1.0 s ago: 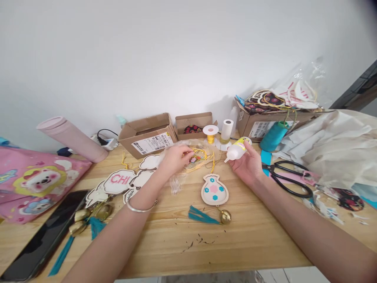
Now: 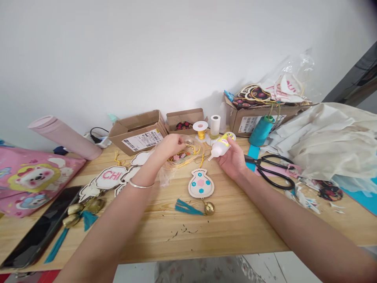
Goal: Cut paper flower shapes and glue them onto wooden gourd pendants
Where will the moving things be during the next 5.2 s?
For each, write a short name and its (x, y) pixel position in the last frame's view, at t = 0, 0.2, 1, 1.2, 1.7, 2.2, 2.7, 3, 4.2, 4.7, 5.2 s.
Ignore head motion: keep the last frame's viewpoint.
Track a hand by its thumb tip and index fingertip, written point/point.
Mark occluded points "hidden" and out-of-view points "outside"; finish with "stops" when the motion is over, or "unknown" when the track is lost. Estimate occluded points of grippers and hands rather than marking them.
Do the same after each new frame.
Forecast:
white glue bottle with yellow label: (221, 146) (221, 145) (221, 144) (221, 144) (221, 144) (222, 146) (221, 145) (221, 146) (221, 146) (227, 151) (232, 149)
left hand: (181, 145)/(182, 149) (194, 166)/(194, 168) (207, 180)/(209, 183) (205, 181)/(209, 181) (203, 188)/(210, 184) (192, 174)/(197, 177) (192, 149)/(194, 152) (193, 151)/(195, 154) (182, 152)/(181, 153) (177, 147)/(175, 154) (183, 160)/(183, 170)
right hand: (226, 136)/(221, 137) (226, 135)/(221, 137) (227, 135)/(221, 137) (227, 135)/(221, 136) (227, 137)/(220, 137) (227, 138)/(221, 138) (225, 137)/(221, 137) (224, 137)/(220, 137) (225, 137)/(221, 137) (230, 146)/(218, 147) (239, 153)/(227, 155)

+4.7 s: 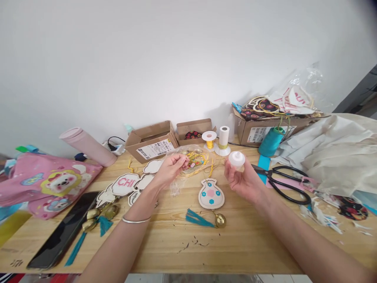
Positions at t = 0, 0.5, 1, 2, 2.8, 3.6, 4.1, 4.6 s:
left hand: (189, 157)/(186, 164) (195, 170)/(195, 180) (197, 171)/(195, 185) (200, 178)/(202, 187) (201, 180)/(205, 183) (200, 180)/(205, 185) (202, 180)/(207, 185) (199, 182)/(202, 188)
right hand: (240, 156)/(228, 157) (249, 164)/(237, 165) (200, 177)/(196, 178) (204, 177)/(201, 179) (204, 177)/(203, 179) (204, 176)/(203, 181) (203, 177)/(204, 179) (201, 178)/(201, 182)

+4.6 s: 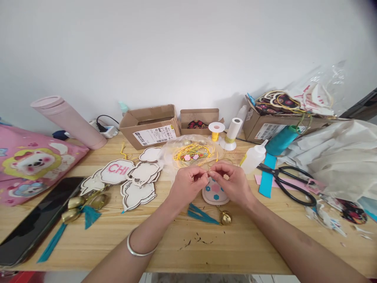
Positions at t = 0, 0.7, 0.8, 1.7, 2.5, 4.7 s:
left hand: (206, 176)/(209, 182) (203, 170)/(205, 175) stops
right hand: (210, 172)/(209, 176) (214, 171)/(215, 175) (218, 179)/(217, 183) (222, 194)/(217, 195) (220, 198)/(214, 200) (241, 160)/(248, 149)

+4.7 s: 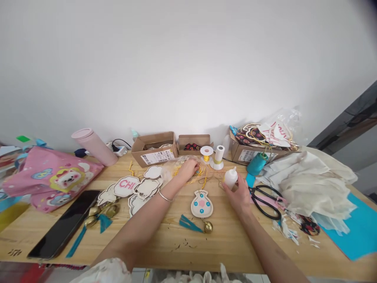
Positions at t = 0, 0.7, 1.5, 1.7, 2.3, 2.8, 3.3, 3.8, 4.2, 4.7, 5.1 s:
white glue bottle with yellow label: (231, 178) (219, 186) (237, 174) (226, 176) (217, 189) (218, 188) (216, 188) (213, 189) (214, 188) (214, 188) (216, 185)
right hand: (224, 180)/(231, 170) (221, 189)/(218, 175) (248, 166)/(231, 168) (227, 175)/(223, 172) (203, 196)/(213, 181) (204, 194)/(215, 181) (203, 194)/(215, 179) (201, 195)/(211, 180) (202, 196)/(213, 180) (202, 195)/(212, 181) (203, 191)/(213, 179)

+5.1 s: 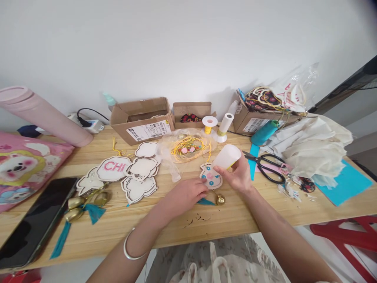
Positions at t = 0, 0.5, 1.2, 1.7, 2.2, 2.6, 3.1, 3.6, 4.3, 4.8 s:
white glue bottle with yellow label: (226, 158) (229, 152) (229, 153) (228, 159) (226, 160) (224, 161) (227, 158) (254, 150) (263, 149) (263, 149)
left hand: (206, 193)/(208, 197) (206, 193)/(207, 197) (206, 193)/(208, 197) (206, 194)/(208, 197) (206, 194)/(209, 196) (206, 194)/(209, 196) (206, 193)/(208, 196) (213, 174)/(214, 170) (206, 184)/(211, 174) (207, 188)/(213, 176)
right hand: (213, 165)/(222, 151) (221, 152)/(229, 148) (219, 154)/(229, 150) (214, 167)/(224, 153) (212, 170)/(223, 153) (211, 171)/(221, 153) (216, 164)/(227, 150) (247, 151)/(253, 143) (257, 148)/(259, 141) (259, 148)/(260, 140)

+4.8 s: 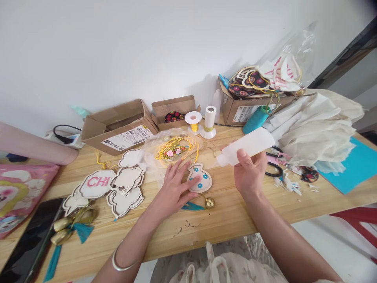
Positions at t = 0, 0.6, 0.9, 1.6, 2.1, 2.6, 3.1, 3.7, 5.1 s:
white glue bottle with yellow label: (246, 147) (247, 147) (248, 147) (249, 147) (230, 159) (250, 176) (237, 158) (238, 153) (232, 149)
left hand: (195, 193)/(201, 179) (194, 191)/(198, 174) (196, 197)/(202, 178) (197, 195)/(201, 176) (182, 160)/(191, 158) (152, 149)/(160, 138) (194, 195)/(190, 169) (196, 195)/(193, 163) unknown
right hand: (239, 148)/(244, 136) (240, 148)/(245, 135) (240, 148)/(247, 137) (242, 147)/(248, 137) (238, 139)/(222, 134) (252, 164)/(238, 158) (234, 152)/(229, 155) (238, 150)/(230, 150) (235, 176)/(235, 172)

